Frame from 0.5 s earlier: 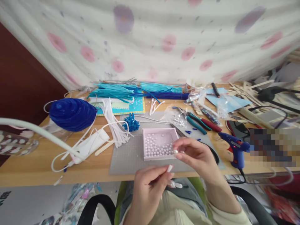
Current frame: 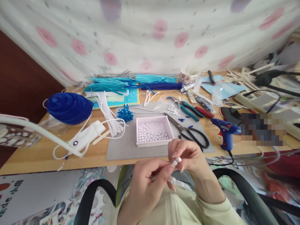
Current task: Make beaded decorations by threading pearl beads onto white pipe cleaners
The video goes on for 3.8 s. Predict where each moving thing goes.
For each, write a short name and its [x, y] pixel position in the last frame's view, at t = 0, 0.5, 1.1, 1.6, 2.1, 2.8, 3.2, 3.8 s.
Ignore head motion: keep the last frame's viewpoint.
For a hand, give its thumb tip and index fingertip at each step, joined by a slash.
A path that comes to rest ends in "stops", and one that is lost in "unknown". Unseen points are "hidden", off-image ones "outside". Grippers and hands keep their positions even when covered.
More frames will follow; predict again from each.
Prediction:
white pipe cleaner with pearls: [171, 173] [174, 175] [169, 177] [164, 175] [159, 175] [158, 164] [158, 164] [157, 156]
white pearl bead: [179, 160] [182, 164] [175, 167] [168, 167] hidden hidden hidden hidden
left hand: [173, 163]/[178, 175] [177, 166]/[182, 179] [172, 168]/[173, 184] [172, 166]/[171, 173] [167, 158]/[165, 164] [161, 149]/[161, 154] [160, 151]/[163, 150] [158, 149]/[160, 149]
right hand: [178, 173]/[177, 157] [179, 174]/[177, 162] [172, 175]/[170, 167] [166, 172]/[161, 168] [168, 159]/[169, 161] [173, 145]/[166, 147] [163, 151]/[163, 152] [160, 154]/[158, 156]

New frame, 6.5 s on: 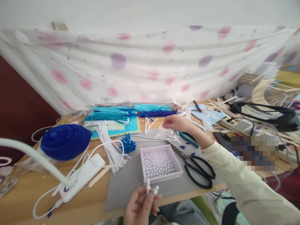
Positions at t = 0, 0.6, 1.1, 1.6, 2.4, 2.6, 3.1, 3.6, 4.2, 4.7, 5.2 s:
white pipe cleaner with pearls: [150, 193] [151, 190] [156, 188] [158, 193] [169, 193] [167, 197] [187, 224] outside outside [184, 215] [186, 213]
white pearl bead: hidden hidden hidden hidden [191, 153] [186, 177] [187, 194] [188, 205] [190, 207] [189, 198] [190, 199]
left hand: [152, 187]/[150, 189] [156, 188]/[151, 188] [162, 189]/[156, 188] [165, 193]/[159, 192] [174, 193]/[171, 184] [169, 196]/[172, 191] [189, 209]/outside [189, 212]/outside [190, 211]/outside [189, 210]/[195, 218] [190, 212]/[197, 213]
right hand: [161, 128]/[163, 129] [164, 131]/[163, 129] [166, 137]/[165, 135] [166, 141]/[164, 138] [189, 150]/[181, 151] [187, 182]/[181, 178] [190, 196]/[188, 197] [190, 208]/[188, 206] [193, 209]/[189, 208] [191, 200]/[189, 198] [191, 202]/[190, 199]

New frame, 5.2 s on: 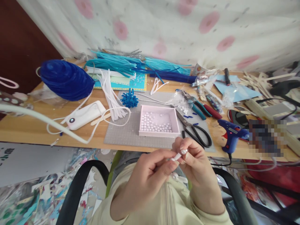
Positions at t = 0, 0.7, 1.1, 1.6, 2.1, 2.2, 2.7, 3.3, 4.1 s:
white pipe cleaner with pearls: [174, 161] [175, 164] [175, 163] [174, 162] [173, 162] [173, 163] [167, 158] [162, 151] [167, 157]
white pearl bead: [183, 152] [182, 154] [182, 154] [181, 154] [177, 158] [177, 160] [169, 148] [162, 141] [168, 148]
white pearl bead: hidden hidden hidden hidden hidden hidden [186, 147] [188, 150] [186, 154]
left hand: [179, 160]/[184, 164] [181, 162]/[183, 170] [179, 160]/[176, 176] [180, 161]/[175, 175] [179, 162]/[173, 172] [180, 163]/[172, 173] [172, 146]/[172, 156] [172, 149]/[168, 155] [176, 155]/[170, 163]
right hand: [183, 154]/[183, 152] [182, 156]/[181, 154] [181, 155]/[180, 154] [181, 155]/[181, 153] [178, 160]/[176, 155] [177, 162]/[175, 158] [184, 149]/[180, 146] [183, 151]/[185, 145] [182, 158]/[185, 152]

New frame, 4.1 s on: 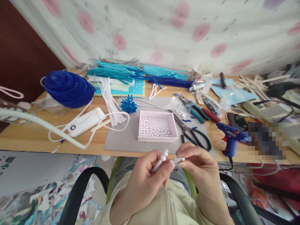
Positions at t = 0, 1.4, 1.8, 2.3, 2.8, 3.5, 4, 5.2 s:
white pipe cleaner with pearls: [164, 162] [167, 161] [167, 161] [163, 159] [162, 151] [167, 159] [168, 162] [168, 162]
white pearl bead: [165, 154] [169, 152] [168, 153] [164, 152] [161, 145] hidden hidden hidden
white pearl bead: [182, 159] [180, 160] [180, 161] [171, 159] [169, 149] [173, 158] [175, 163] [174, 168]
left hand: [173, 160]/[168, 169] [177, 158]/[171, 168] [178, 159]/[170, 168] [172, 155]/[165, 166] [164, 146]/[164, 160] [166, 150]/[165, 165] [168, 153]/[167, 169] [168, 154]/[173, 167]
right hand: [179, 163]/[182, 158] [180, 164]/[176, 158] [181, 160]/[178, 158] [174, 155]/[172, 158] [173, 141]/[167, 142] [167, 146]/[164, 149] [168, 147]/[165, 151] [172, 145]/[167, 148]

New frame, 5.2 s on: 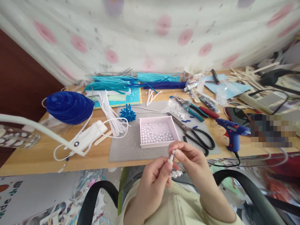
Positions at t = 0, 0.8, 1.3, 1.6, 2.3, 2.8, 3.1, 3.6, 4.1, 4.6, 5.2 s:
white pipe cleaner with pearls: [172, 167] [170, 166] [174, 171] [174, 174] [171, 173] [170, 172] [173, 173] [173, 171] stops
white pearl bead: [174, 152] [180, 151] [183, 150] [179, 157] [175, 156] [172, 160] [176, 162] hidden hidden hidden [179, 153]
left hand: [170, 159]/[179, 171] [169, 159]/[176, 173] [173, 161]/[179, 180] [175, 162]/[181, 184] [171, 160]/[177, 182] [171, 161]/[177, 175] [174, 165]/[183, 175] [174, 162]/[178, 176] [174, 160]/[176, 175] [175, 161]/[177, 177] [176, 163]/[179, 179]
right hand: [173, 149]/[170, 153] [177, 151]/[168, 153] [183, 149]/[179, 152] [181, 154]/[175, 160] [175, 156]/[171, 159] [171, 161]/[168, 163] [175, 170]/[168, 165] [181, 156]/[170, 151] [186, 144]/[178, 138] [180, 147]/[172, 140] [178, 149]/[172, 154]

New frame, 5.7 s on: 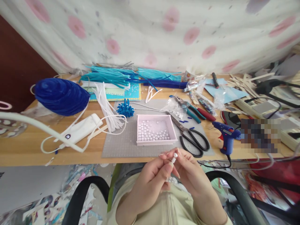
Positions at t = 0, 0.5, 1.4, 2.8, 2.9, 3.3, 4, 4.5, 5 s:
white pipe cleaner with pearls: [171, 169] [171, 169] [171, 170] [169, 168] [169, 167] [168, 167] [165, 158] [166, 158] [154, 152]
white pearl bead: [175, 155] [176, 156] [174, 156] [170, 158] [170, 157] [170, 157] [164, 148] [164, 149] [155, 145]
left hand: [173, 161]/[174, 176] [173, 160]/[174, 175] [172, 159]/[175, 170] [170, 158]/[172, 169] [170, 157]/[172, 169] [170, 157]/[171, 169] [169, 157]/[168, 164] [169, 157]/[170, 162] [156, 149]/[160, 159]
right hand: [176, 151]/[168, 157] [176, 152]/[168, 158] [175, 152]/[168, 158] [172, 154]/[166, 157] [175, 150]/[166, 153] [174, 150]/[169, 156] [175, 153]/[170, 151] [172, 154]/[170, 153] [184, 139]/[184, 135]

